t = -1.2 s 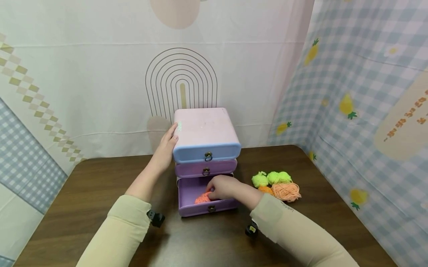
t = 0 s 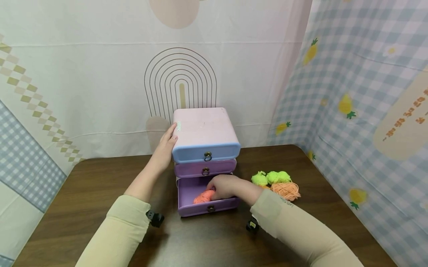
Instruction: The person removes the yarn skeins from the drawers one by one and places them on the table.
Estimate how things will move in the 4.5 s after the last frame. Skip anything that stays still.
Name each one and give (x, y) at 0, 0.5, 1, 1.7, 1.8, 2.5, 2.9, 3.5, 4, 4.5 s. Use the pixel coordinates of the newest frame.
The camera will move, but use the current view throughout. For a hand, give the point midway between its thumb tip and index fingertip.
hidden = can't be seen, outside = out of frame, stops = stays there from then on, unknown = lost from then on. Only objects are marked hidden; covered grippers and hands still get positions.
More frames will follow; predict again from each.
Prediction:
coral pink yarn skein: (205, 197) (208, 192) (233, 187) (283, 200) (287, 202) (296, 201) (298, 199) (295, 203) (296, 212) (296, 212)
right hand: (212, 197) (215, 191) (238, 187) (287, 202) (291, 203) (300, 202) (301, 201) (299, 204) (304, 201) (288, 200)

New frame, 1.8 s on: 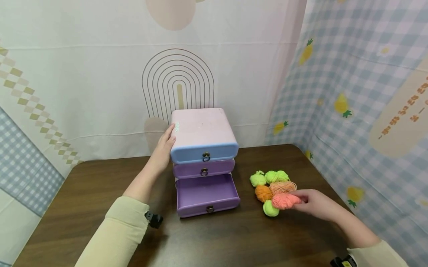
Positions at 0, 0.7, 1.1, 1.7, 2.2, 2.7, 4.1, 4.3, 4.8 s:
coral pink yarn skein: (286, 201) (294, 200) (296, 197) (293, 202) (295, 210) stops
right hand: (289, 201) (298, 200) (300, 199) (297, 202) (302, 200) (286, 198) (215, 216) (215, 217) (211, 215)

